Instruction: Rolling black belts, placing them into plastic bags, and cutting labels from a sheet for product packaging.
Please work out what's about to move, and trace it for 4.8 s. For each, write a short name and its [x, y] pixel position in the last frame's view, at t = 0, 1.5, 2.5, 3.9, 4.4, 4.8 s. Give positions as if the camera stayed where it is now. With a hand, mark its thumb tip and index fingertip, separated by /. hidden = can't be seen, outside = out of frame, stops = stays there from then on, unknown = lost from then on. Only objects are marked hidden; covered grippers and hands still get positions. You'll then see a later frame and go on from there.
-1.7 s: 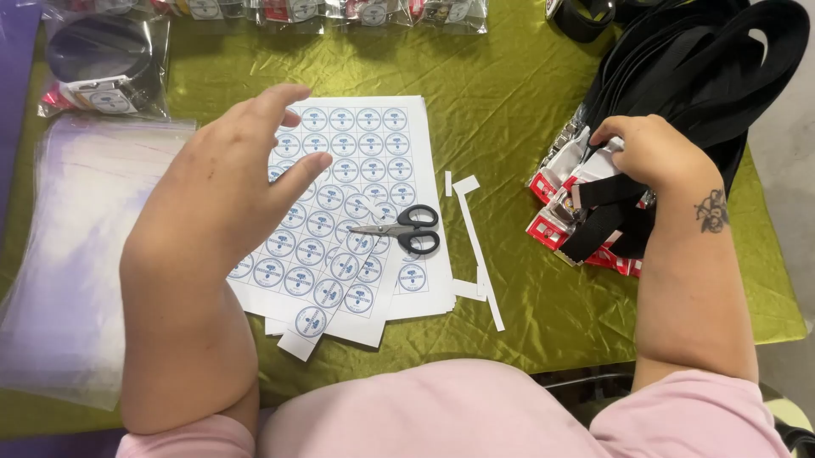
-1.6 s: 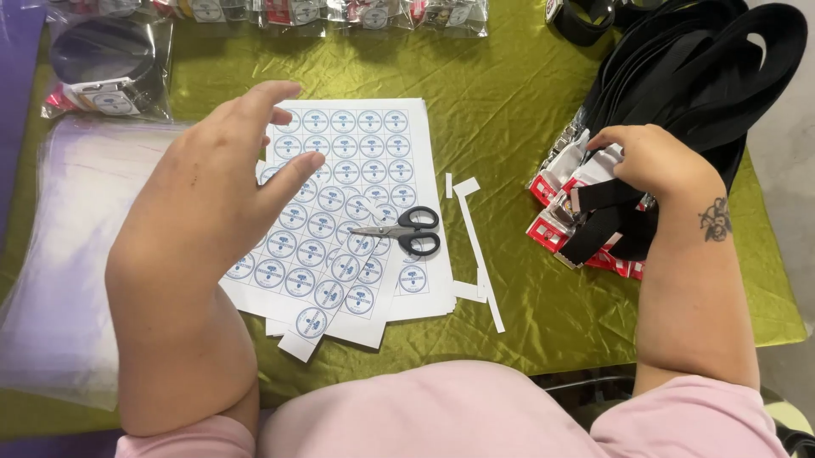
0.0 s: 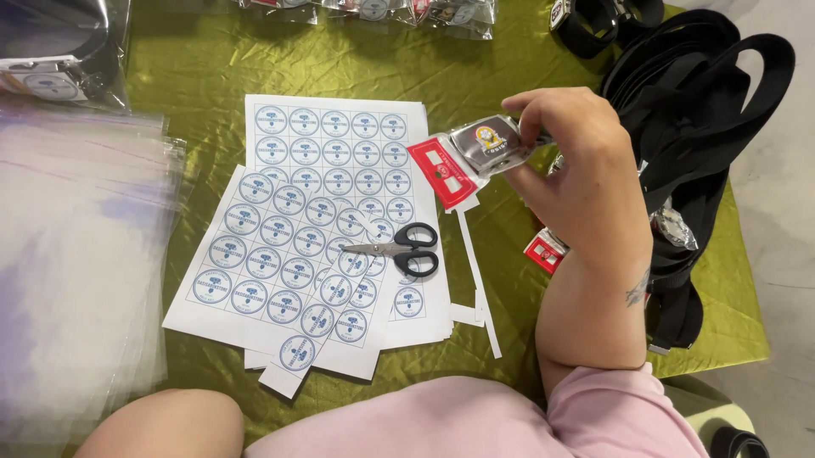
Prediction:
black belt with metal buckle and red tag: [535, 137] [512, 194] [483, 196] [505, 187] [507, 261] [493, 259]
right hand: [518, 159]/[531, 147] [469, 213]/[470, 213] [449, 208]/[446, 196] [756, 112]/[761, 111] [688, 163]/[665, 127] [633, 295]/[620, 250]

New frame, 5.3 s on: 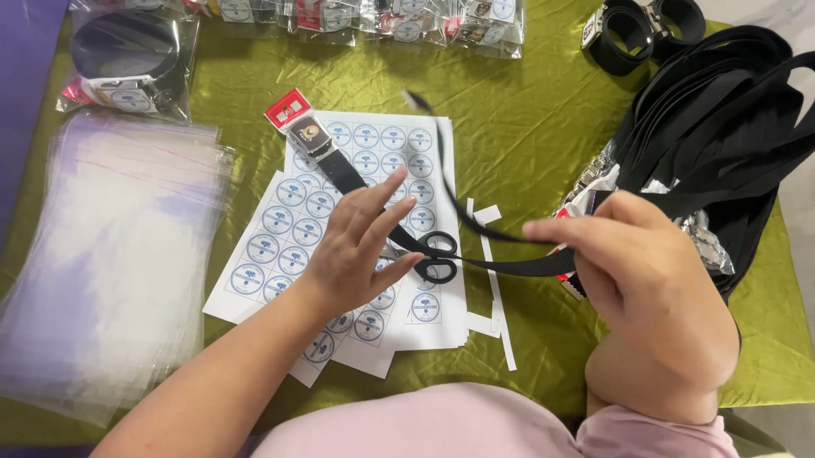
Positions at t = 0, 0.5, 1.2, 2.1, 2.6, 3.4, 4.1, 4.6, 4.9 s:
black belt with metal buckle and red tag: [509, 265] [551, 311] [532, 191] [508, 195] [510, 195] [507, 179] [432, 190] [443, 197] [439, 197]
left hand: [424, 253]/[413, 203] [376, 206]/[382, 188] [387, 222]/[384, 174] [389, 234]/[390, 227] [393, 243]/[396, 237] [394, 245]/[391, 241] [394, 244]/[399, 236] [388, 236]/[390, 233] [389, 235]/[391, 234]
right hand: [588, 232]/[539, 224] [639, 141]/[617, 126] [396, 272]/[408, 210] [532, 178]/[528, 175] [527, 165]/[535, 148] [552, 142]/[546, 135] [411, 203]/[415, 185] [474, 213]/[464, 213] [443, 235]/[433, 219]

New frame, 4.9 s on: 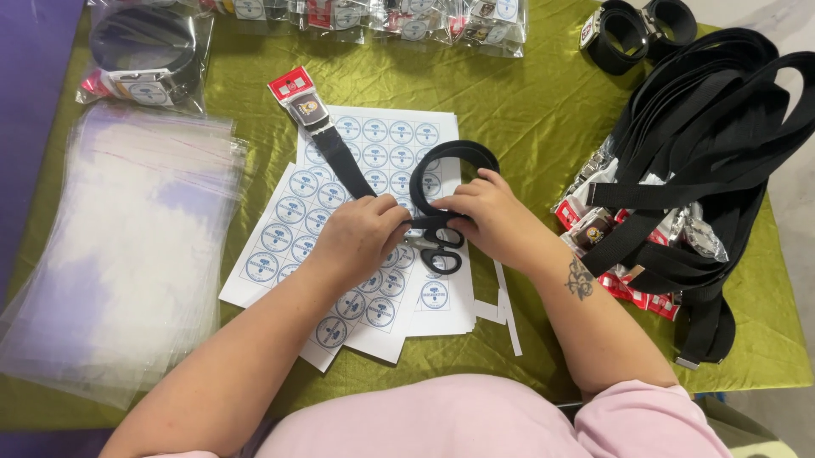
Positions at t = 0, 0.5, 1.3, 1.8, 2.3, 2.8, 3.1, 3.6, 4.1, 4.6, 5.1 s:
black belt with metal buckle and red tag: [448, 186] [453, 181] [439, 181] [440, 179] [433, 181] [430, 178] [427, 177] [442, 175] [429, 183] [427, 180] [433, 153]
left hand: [400, 222]/[402, 221] [399, 222]/[401, 220] [390, 203]/[392, 200] [376, 202]/[379, 200] [376, 204]/[382, 193] [371, 199]/[379, 193] [374, 196]/[379, 194] [361, 189]/[364, 189] [361, 192]/[371, 148] [381, 205]/[399, 176] [294, 182]/[278, 138]
right hand: [451, 224]/[441, 208] [461, 198]/[455, 187] [444, 218]/[439, 207] [482, 195]/[473, 198] [449, 208]/[440, 205] [472, 189]/[466, 192] [423, 217]/[421, 205] [470, 197]/[461, 194] [436, 213]/[427, 203] [426, 216]/[441, 183] [438, 187]/[446, 172]

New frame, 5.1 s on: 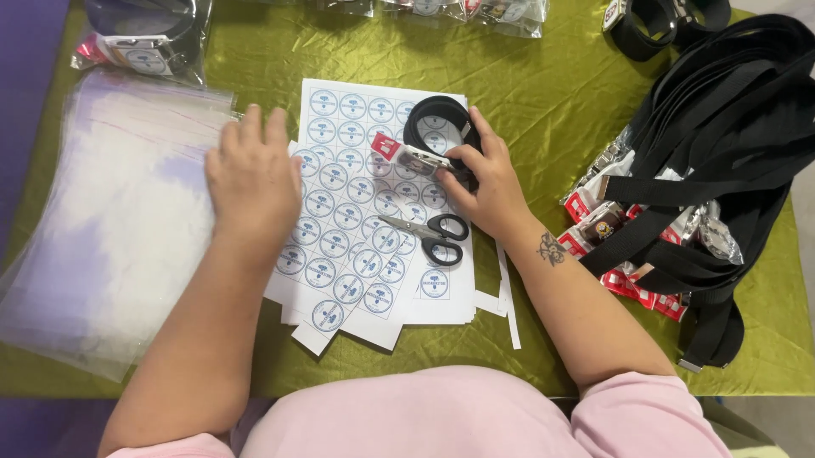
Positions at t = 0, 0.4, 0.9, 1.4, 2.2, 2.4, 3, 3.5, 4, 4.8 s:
black belt with metal buckle and red tag: [437, 136] [435, 138] [439, 138] [440, 140] [447, 135] [444, 138] [472, 122] [472, 143] [479, 133] [412, 182]
clear plastic bag: hidden [118, 221] [242, 180] [320, 174] [327, 136] [326, 134] [371, 129] [379, 140] [372, 142] [315, 96]
left hand: [292, 161]/[276, 114] [201, 146]/[154, 115] [305, 141]/[310, 87] [403, 205]/[388, 159] [343, 171]/[362, 143] [342, 169]/[356, 153] [350, 168]/[378, 136] [372, 168]/[373, 154] [359, 189]/[372, 183] [337, 158]/[348, 123]
right hand: [441, 173]/[450, 157] [439, 172]/[444, 159] [442, 173]/[450, 157] [436, 179]/[448, 158] [444, 164]/[467, 157] [441, 172]/[461, 161] [465, 144]/[470, 147] [476, 183]/[474, 185] [482, 171]/[478, 178] [418, 199]/[426, 209]

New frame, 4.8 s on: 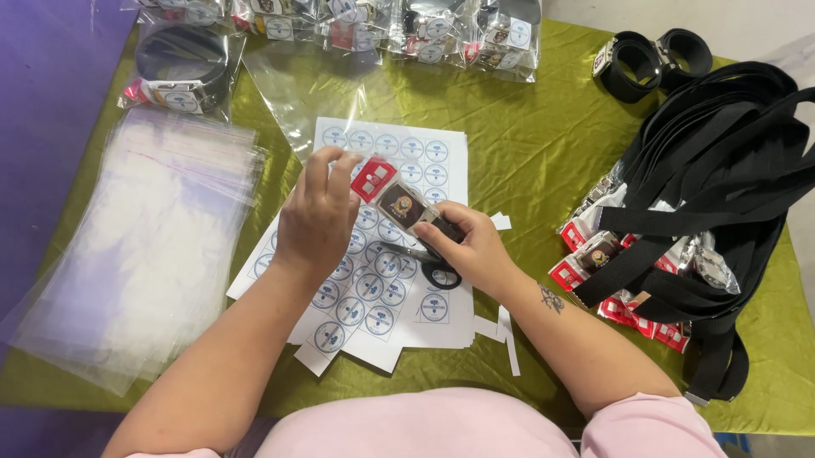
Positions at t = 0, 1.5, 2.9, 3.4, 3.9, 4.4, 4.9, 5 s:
black belt with metal buckle and red tag: [414, 211] [424, 176] [411, 175] [388, 195] [388, 186] [402, 186] [416, 178] [418, 181]
clear plastic bag: [329, 134] [375, 134] [424, 201] [410, 201] [431, 216] [447, 220] [460, 208] [461, 204]
left hand: [346, 189]/[357, 158] [405, 258]/[335, 186] [387, 205]/[413, 181] [313, 179]/[371, 155] [359, 200]/[413, 185] [398, 223]/[426, 212] [432, 255]/[423, 263] [409, 229]/[402, 237]
right hand: [419, 227]/[427, 237] [433, 212]/[440, 195] [421, 231]/[417, 201] [403, 252]/[404, 228] [415, 243]/[403, 220] [417, 236]/[421, 218] [433, 214]/[436, 201] [433, 212]/[439, 206]

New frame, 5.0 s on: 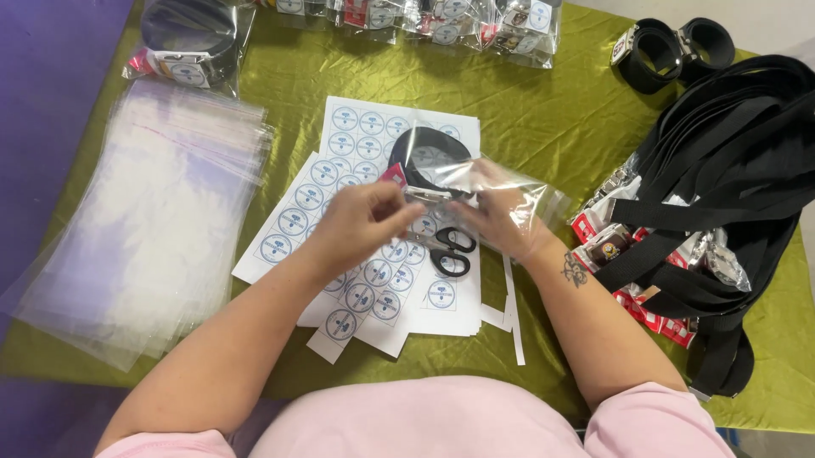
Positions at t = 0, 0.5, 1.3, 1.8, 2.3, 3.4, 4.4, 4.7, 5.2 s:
black belt with metal buckle and red tag: [429, 165] [423, 127] stops
clear plastic bag: [474, 191] [467, 142] stops
black-handled scissors: [436, 246] [436, 246] [432, 245] [439, 221] [433, 216] [439, 215] [494, 208] [486, 204] [444, 236]
strip of round blue labels: [368, 285] [368, 285] [365, 290] [364, 278] [370, 260] [362, 272] [434, 228] [405, 178] [377, 136]
left hand: [421, 214]/[413, 222] [382, 187]/[384, 155] [392, 286]/[359, 250] [379, 270]/[364, 240] [375, 254]/[361, 226] [329, 311]/[315, 293] [419, 232]/[408, 221] [406, 196]/[401, 201] [404, 209]/[396, 222]
right hand: [445, 198]/[451, 192] [545, 138]/[517, 119] [458, 261]/[456, 239] [455, 245]/[458, 228] [447, 241]/[449, 223] [448, 234]/[451, 216] [460, 219]/[477, 208] [461, 228]/[469, 223] [453, 282]/[431, 276]

